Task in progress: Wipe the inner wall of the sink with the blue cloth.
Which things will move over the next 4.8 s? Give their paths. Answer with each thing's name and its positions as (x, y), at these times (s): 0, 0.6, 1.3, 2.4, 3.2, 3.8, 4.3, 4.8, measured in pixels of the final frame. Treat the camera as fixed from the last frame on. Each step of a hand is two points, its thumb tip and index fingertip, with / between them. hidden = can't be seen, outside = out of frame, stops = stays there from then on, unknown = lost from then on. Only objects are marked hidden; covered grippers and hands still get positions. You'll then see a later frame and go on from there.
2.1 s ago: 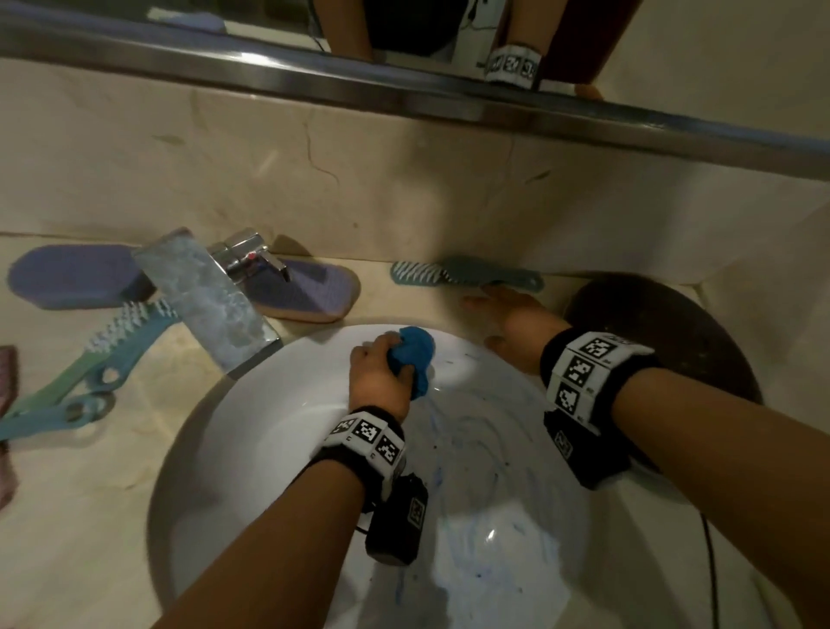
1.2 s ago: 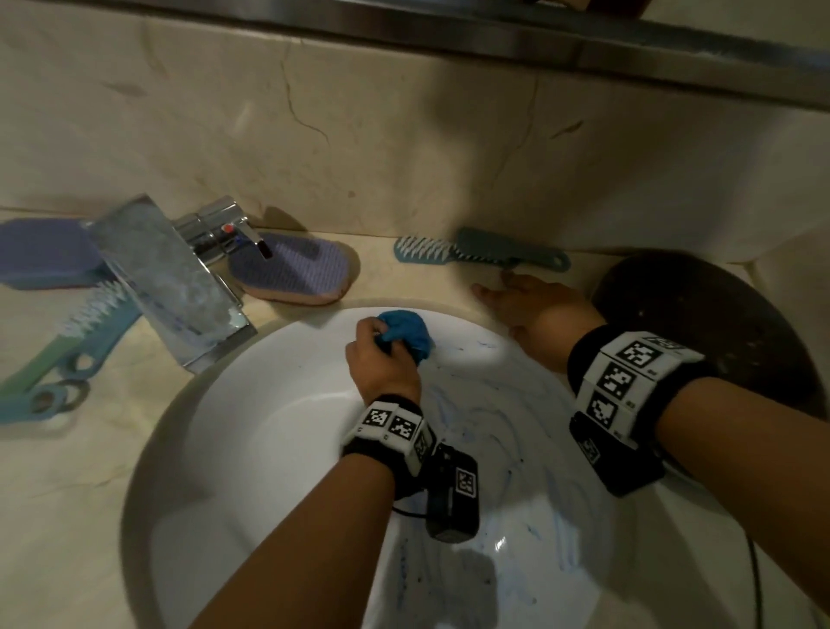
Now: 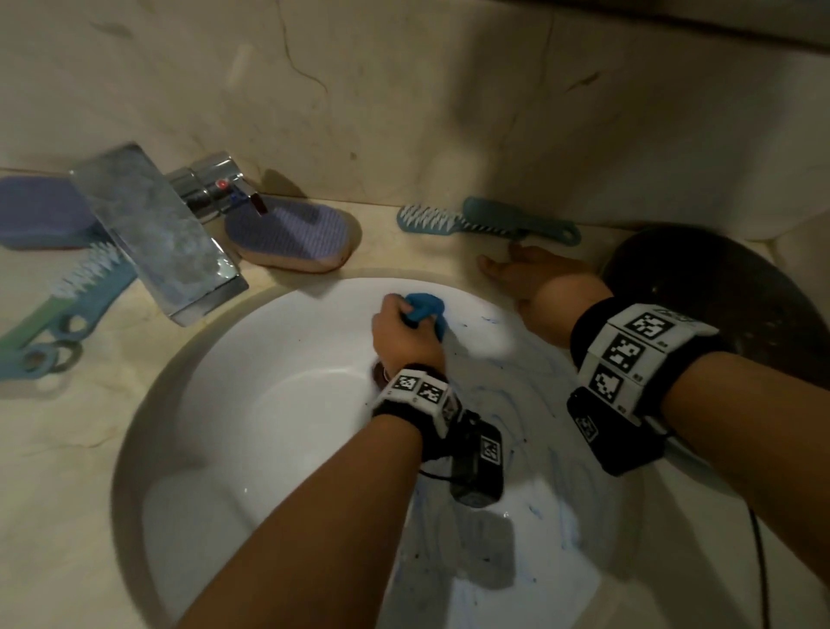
blue cloth: (425, 313) (431, 306) (418, 305) (346, 310) (500, 339) (524, 351) stops
left hand: (420, 316)/(413, 316) (425, 308)/(416, 313) (421, 309)/(414, 310) (337, 315)/(331, 312) (486, 339)/(492, 330) (507, 350)/(510, 336) (507, 349)/(509, 336) (527, 361)/(518, 332)
right hand: (505, 293)/(481, 249) (514, 292)/(487, 254) (501, 290)/(493, 258) (479, 274)/(504, 252) (525, 280)/(512, 248) (534, 297)/(525, 248) stops

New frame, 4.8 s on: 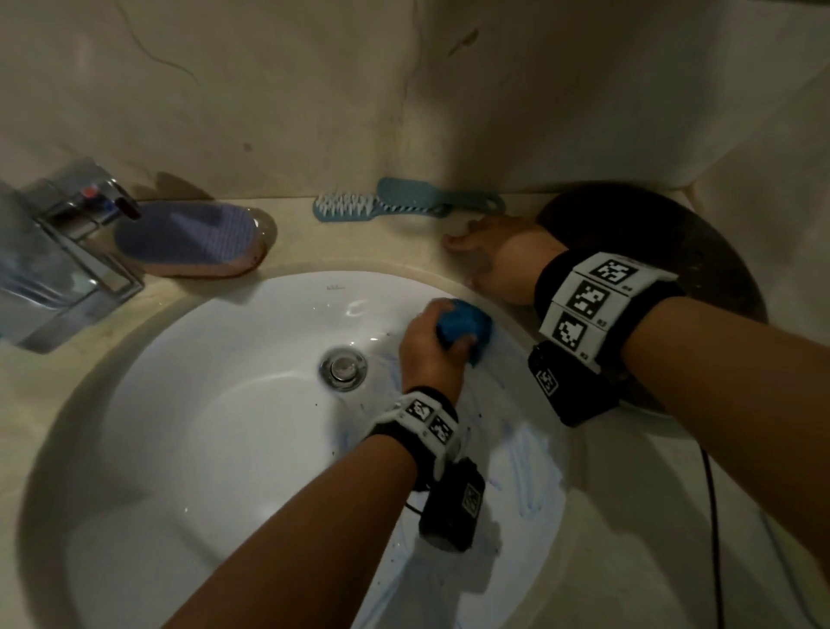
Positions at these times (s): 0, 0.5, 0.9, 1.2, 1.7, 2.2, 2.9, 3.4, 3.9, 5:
blue cloth: (464, 327) (457, 324) (515, 366) (504, 354) (516, 376) (544, 422) (514, 391) (543, 473) (530, 507) (534, 454)
left hand: (469, 337)/(456, 309) (455, 326)/(448, 314) (513, 367)/(504, 357) (502, 352)/(495, 335) (509, 371)/(506, 349) (536, 415)/(533, 407) (510, 388)/(507, 367) (539, 468)/(543, 446) (528, 503)/(533, 482) (540, 446)/(539, 427)
right hand: (464, 273)/(447, 225) (467, 277)/(445, 227) (472, 283)/(451, 229) (560, 354)/(563, 295) (555, 346)/(561, 310) stops

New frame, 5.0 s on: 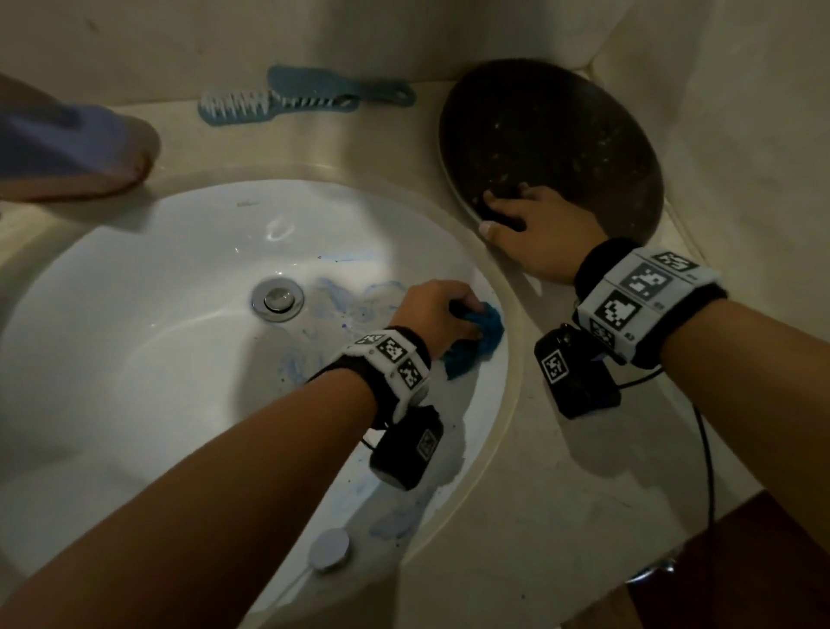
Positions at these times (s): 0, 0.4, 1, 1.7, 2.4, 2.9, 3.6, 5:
blue cloth: (476, 336) (471, 365) (462, 412) (474, 399) (403, 498) (423, 474) (458, 424) (418, 480)
left hand: (480, 327)/(477, 310) (468, 361)/(475, 344) (453, 425)/(477, 381) (474, 401)/(486, 373) (399, 506)/(424, 481) (429, 467)/(453, 451) (458, 440)/(487, 394) (427, 487)/(447, 460)
right hand: (479, 220)/(484, 191) (478, 219)/(484, 192) (527, 372)/(528, 294) (510, 409)/(529, 308) stops

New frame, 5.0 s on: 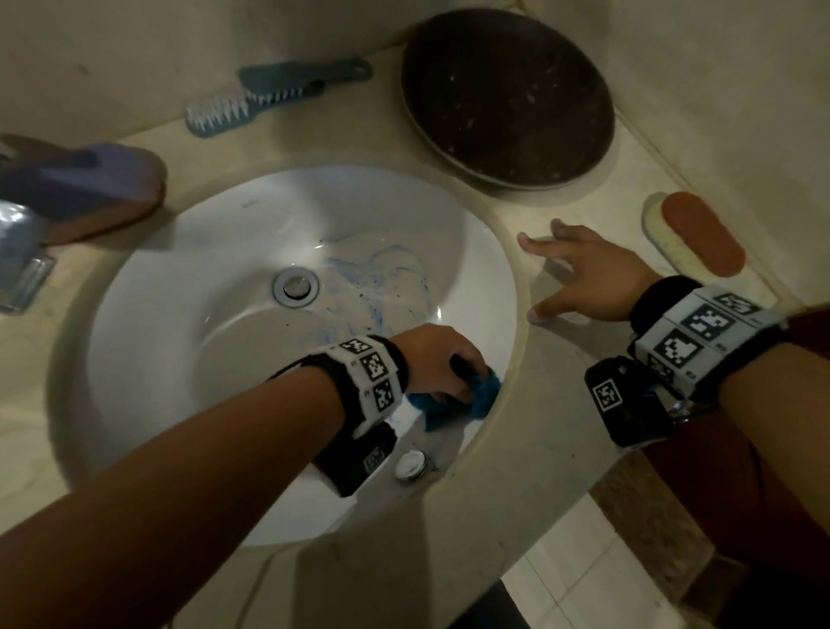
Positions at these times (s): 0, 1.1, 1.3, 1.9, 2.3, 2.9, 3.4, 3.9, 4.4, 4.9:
blue cloth: (466, 396) (467, 390) (481, 361) (424, 248) (434, 250) (437, 243) (436, 243) (352, 231) (401, 234) (446, 263)
left hand: (475, 396)/(484, 375) (456, 410)/(477, 367) (488, 367)/(490, 328) (420, 265)/(416, 223) (427, 255)/(423, 234) (435, 235)/(429, 226) (429, 230)/(424, 225) (356, 234)/(343, 221) (397, 231)/(392, 218) (439, 263)/(437, 250)
right hand: (528, 314)/(522, 231) (528, 317)/(522, 230) (527, 317)/(520, 231) (506, 262)/(489, 164) (492, 244)/(469, 154) (460, 171)/(454, 142) (460, 171)/(454, 142) (434, 170)/(411, 101) stops

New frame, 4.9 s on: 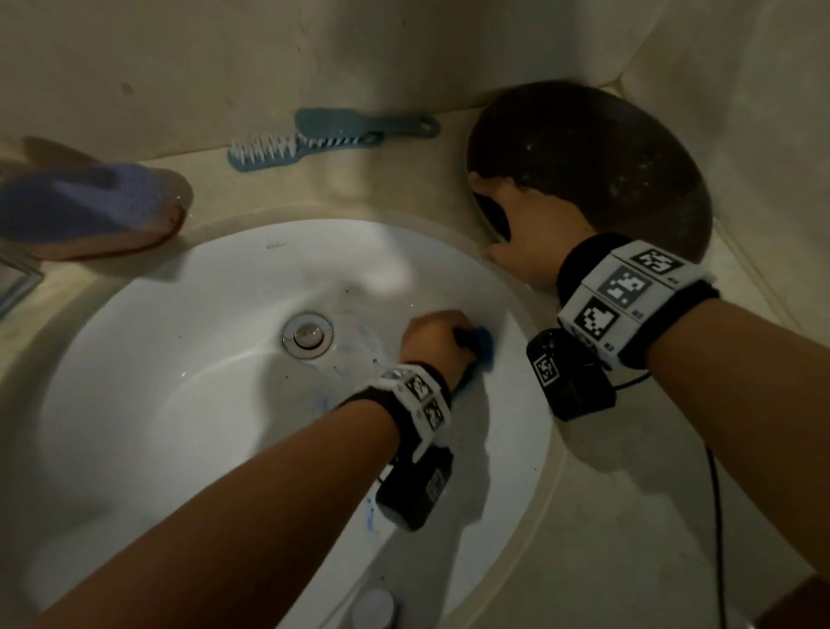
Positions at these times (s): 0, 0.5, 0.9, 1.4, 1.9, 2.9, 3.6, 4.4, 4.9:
blue cloth: (476, 348) (487, 380) (485, 354) (504, 409) (367, 295) (479, 416) (468, 495) (385, 539) (319, 363)
left hand: (468, 347)/(470, 331) (486, 378)/(488, 358) (489, 348)/(484, 327) (497, 402)/(514, 373) (363, 302)/(357, 279) (474, 424)/(489, 393) (462, 498)/(489, 473) (376, 520)/(407, 522) (344, 388)/(306, 315)
right hand: (485, 246)/(474, 167) (485, 245)/(474, 166) (484, 247)/(476, 167) (486, 245)/(476, 167) (484, 245)/(475, 167) (547, 406)/(561, 323) (573, 393)/(575, 322) (569, 394)/(575, 323) (325, 365)/(313, 318)

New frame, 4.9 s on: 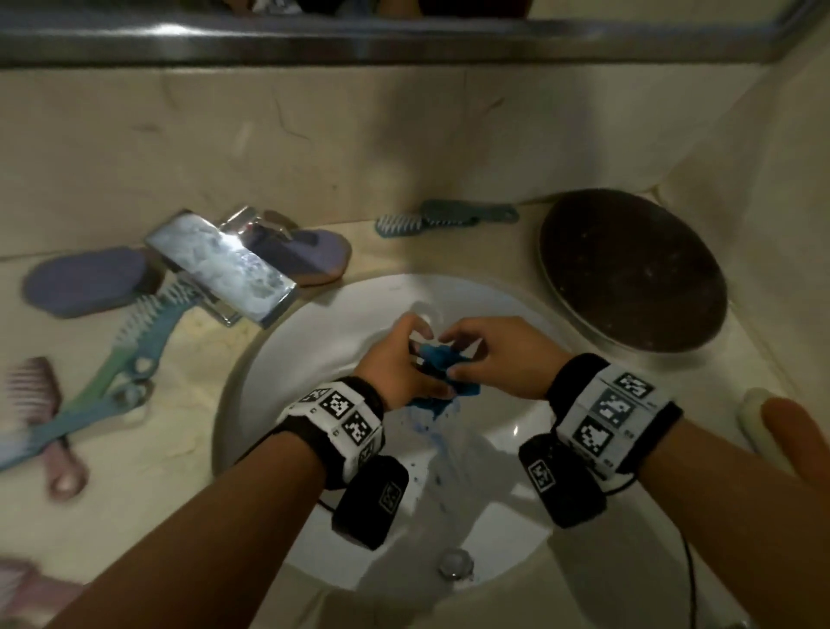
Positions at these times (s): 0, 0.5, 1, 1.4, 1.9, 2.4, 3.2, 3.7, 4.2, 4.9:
blue cloth: (440, 372) (451, 374) (434, 381) (422, 382) (423, 379) (420, 382) (386, 383) (412, 413) (417, 404) (420, 454)
left hand: (453, 391)/(431, 340) (406, 415)/(412, 388) (426, 377)/(420, 371) (390, 364)/(389, 366) (395, 371)/(383, 334) (413, 383)/(407, 373) (365, 424)/(364, 357) (363, 413)/(363, 356) (367, 413)/(364, 353) (370, 436)/(363, 353)
right hand: (448, 373)/(438, 341) (478, 348)/(479, 337) (443, 342)/(443, 336) (448, 367)/(424, 331) (413, 379)/(412, 360) (416, 381)/(412, 354) (391, 389)/(376, 373) (407, 404)/(394, 398) (402, 396)/(399, 387) (399, 450)/(390, 441)

